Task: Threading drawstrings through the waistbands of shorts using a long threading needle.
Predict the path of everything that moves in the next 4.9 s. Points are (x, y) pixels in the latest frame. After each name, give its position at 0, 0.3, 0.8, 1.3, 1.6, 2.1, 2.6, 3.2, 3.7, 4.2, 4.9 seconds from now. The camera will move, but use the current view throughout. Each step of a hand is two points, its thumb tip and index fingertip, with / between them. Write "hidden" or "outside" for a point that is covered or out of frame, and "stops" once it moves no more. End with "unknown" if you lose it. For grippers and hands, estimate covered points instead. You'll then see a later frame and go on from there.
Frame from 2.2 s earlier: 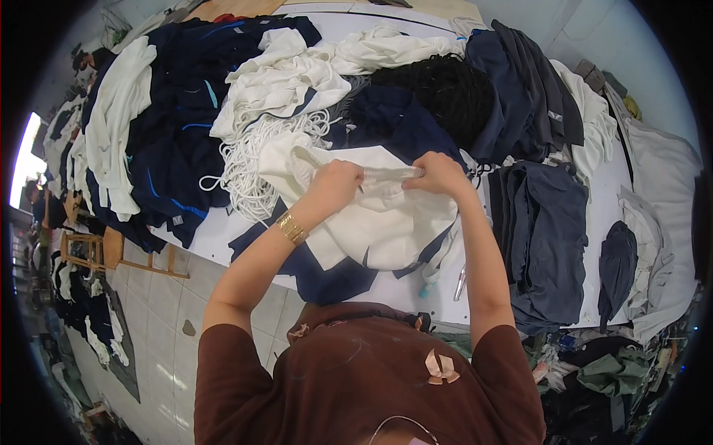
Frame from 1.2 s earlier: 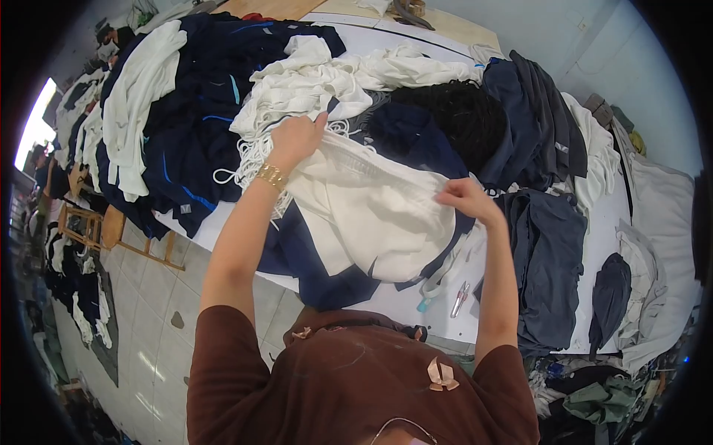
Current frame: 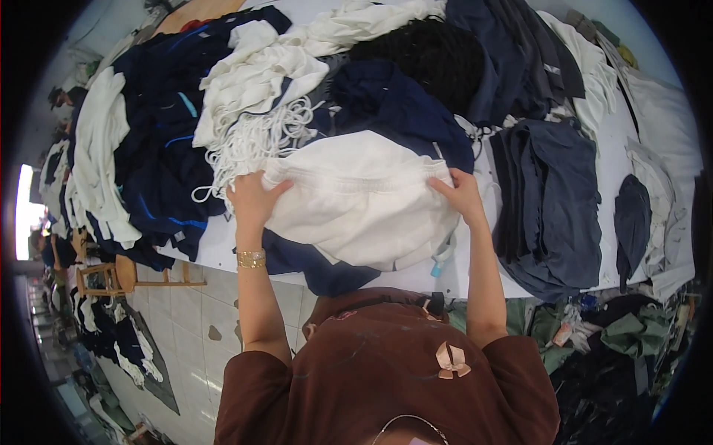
white shorts with navy trim: (359, 202) (333, 189) (121, 264) (94, 149) (94, 172) stops
white shorts with navy trim: (251, 89) (251, 89) (251, 89) (251, 89) (249, 88) (144, 66) (166, 224) (322, 222) stops
long metal threading needle: (438, 154) (352, 115) (334, 103) (378, 192) (372, 200) (291, 68) (629, 67) (432, 141) (385, 158) (682, 299) (527, 268)
white drawstring: hidden hidden hidden hidden hidden hidden hidden hidden (396, 202) (456, 231) (342, 236)
left hand: (291, 183)/(259, 175) (340, 260)/(310, 203) (70, 226)/(68, 229) (120, 76)/(115, 75) (225, 108)/(219, 113) unknown
right hand: (429, 181)/(436, 177) (330, 194)/(325, 162) (311, 148)/(314, 119) (365, 207)/(368, 200) (356, 215)/(360, 208) (241, 87)/(283, 48) (517, 35)/(518, 30) (418, 155)/(427, 143) (383, 170)/(366, 189) (673, 302)/(669, 304) (373, 218)/(369, 217)

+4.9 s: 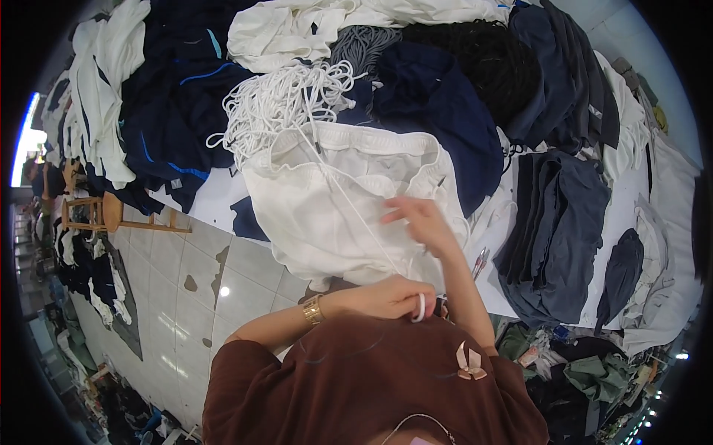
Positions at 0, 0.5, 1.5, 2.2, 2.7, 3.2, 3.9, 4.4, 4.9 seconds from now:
white shorts with navy trim: (351, 206) (351, 206) (351, 206) (351, 206) (351, 206) (351, 206) (351, 217) (354, 215) (378, 227)
long metal threading needle: (531, 297) (431, 245) (499, 195) (453, 185) (448, 195) (461, 147) (395, 175) (447, 151) (611, 190)
white drawstring: (362, 222) (380, 201) (375, 216) (370, 193) (375, 196) (404, 211) (402, 247) (421, 231) (401, 234)
left hand: (426, 301)/(426, 309) (328, 185)/(327, 181) (324, 197)/(308, 201) (370, 196)/(366, 170) (377, 202)/(378, 183) (346, 177)/(346, 169) (333, 233)/(333, 227) (305, 174)/(312, 172) unknown
right hand: (394, 209)/(389, 206) (432, 254)/(439, 260) (492, 198)/(472, 206) (457, 179)/(440, 166) (433, 193)/(427, 173) (454, 188)/(450, 170) (409, 204)/(406, 200) (462, 187)/(452, 182) (601, 219)/(590, 206)

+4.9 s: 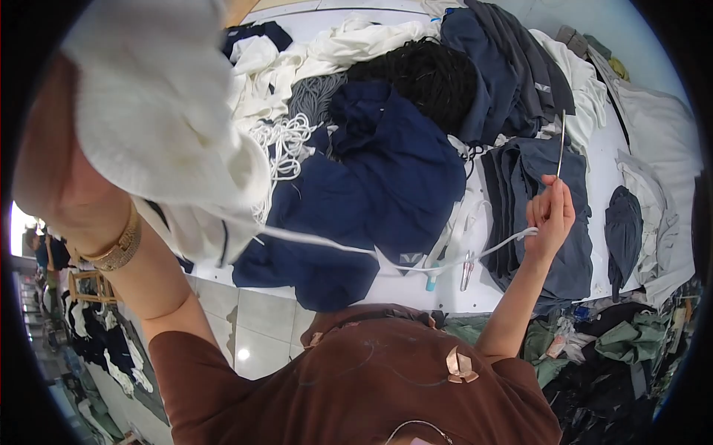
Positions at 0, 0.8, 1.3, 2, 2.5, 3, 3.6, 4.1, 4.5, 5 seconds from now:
white shorts with navy trim: (319, 236) (324, 207) (314, 228) (335, 220) (338, 238) (371, 135) (361, 205) (367, 219) (354, 237) (340, 249)
long metal threading needle: (561, 150) (334, 91) (365, 166) (382, 162) hidden hidden hidden hidden hidden hidden
white drawstring: (373, 254) (300, 311) (390, 260) (396, 263) (389, 265) (435, 238) (433, 247) (387, 265) (275, 284) (271, 279)
right hand: (561, 182)/(546, 174) (388, 116)/(402, 152) (412, 165)/(418, 184) (419, 164)/(435, 181) (401, 183)/(426, 186) (559, 140)/(567, 158) (453, 168)/(481, 176) (446, 181)/(468, 173) (415, 199)/(418, 157) (390, 238)/(390, 165)

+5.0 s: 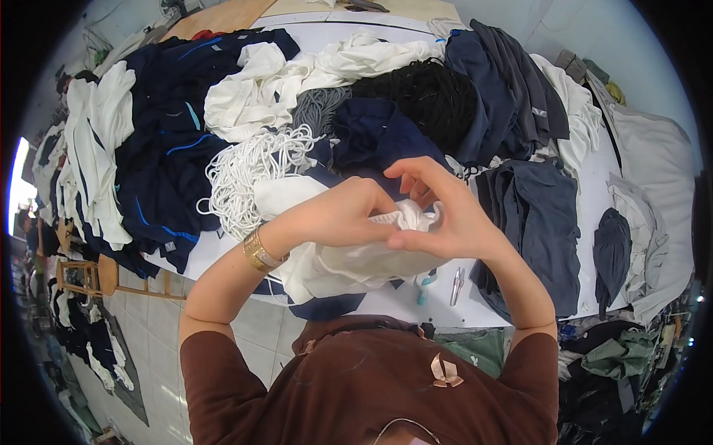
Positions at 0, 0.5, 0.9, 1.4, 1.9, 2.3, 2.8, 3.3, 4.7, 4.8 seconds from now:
white shorts with navy trim: (351, 256) (366, 222) (369, 209) (370, 239) (420, 210) (406, 217) (366, 198) (338, 182) (410, 221) (410, 222)
white drawstring: (273, 284) (259, 269) (406, 268) (359, 287) (326, 298) (345, 295) (325, 299) (353, 233) (327, 311) (327, 311)
left hand: (397, 238)/(381, 232) (311, 202)/(308, 195) (266, 157)/(243, 158) (369, 193)/(351, 177) (296, 208)/(312, 187) (371, 209)/(355, 201) (348, 149)/(351, 147) (223, 104)/(212, 112) (371, 202)/(361, 189) (373, 205)/(364, 190)
right hand: (392, 250)/(395, 182) (458, 168)/(450, 185) (479, 186)/(482, 203) (424, 198)/(431, 161) (516, 144)/(522, 138) (456, 166)/(459, 147) (394, 176)/(422, 101) (465, 190)/(456, 197) (504, 152)/(509, 157) (500, 154)/(506, 160)

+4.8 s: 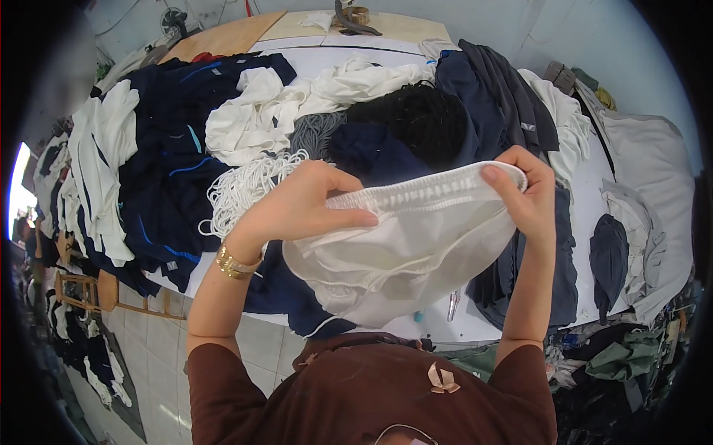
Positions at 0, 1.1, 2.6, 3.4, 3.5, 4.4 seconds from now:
white shorts with navy trim: (401, 239) (383, 241) (415, 258) (393, 242) (379, 220) (423, 256)
left hand: (366, 225)/(359, 211) (365, 191)/(348, 185) (378, 247)/(372, 238) (359, 198)/(336, 193) (297, 164)/(275, 168) (362, 266)/(373, 253)
right hand: (484, 171)/(490, 176) (451, 193)/(435, 135) (487, 211)/(497, 208) (466, 196)/(449, 135) (492, 193)/(497, 135) (506, 196)/(517, 199)

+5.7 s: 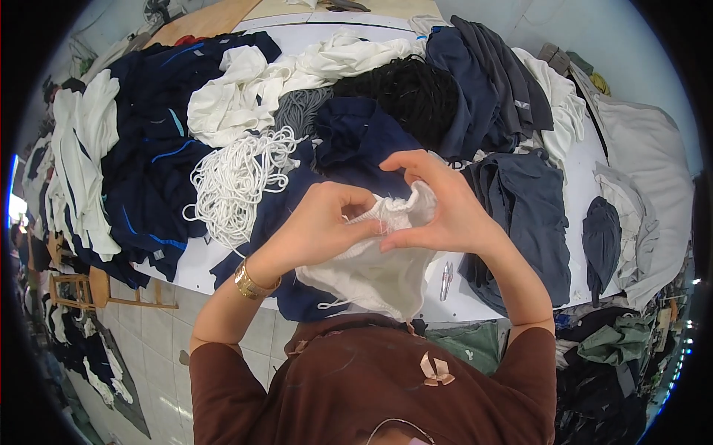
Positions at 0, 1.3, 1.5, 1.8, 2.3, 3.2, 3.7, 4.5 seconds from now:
white shorts with navy trim: (379, 258) (418, 206) (380, 207) (395, 223) (367, 251) (371, 266) (366, 271) (363, 273)
white drawstring: (332, 304) (315, 276) (317, 288) (286, 278) (280, 281) (287, 283) stops
left hand: (381, 228)/(367, 223) (314, 192)/(301, 172) (244, 217)/(249, 195) (358, 207)/(358, 193) (397, 218)/(388, 205) (392, 230)/(380, 233) (376, 251)/(361, 245) (390, 249)/(382, 240)
right hand: (388, 245)/(387, 167) (505, 128)/(518, 123) (517, 149)/(529, 152) (474, 153)/(486, 155) (410, 222)/(387, 183) (419, 237)/(414, 218) (405, 238)/(403, 219) (405, 246)/(410, 231)

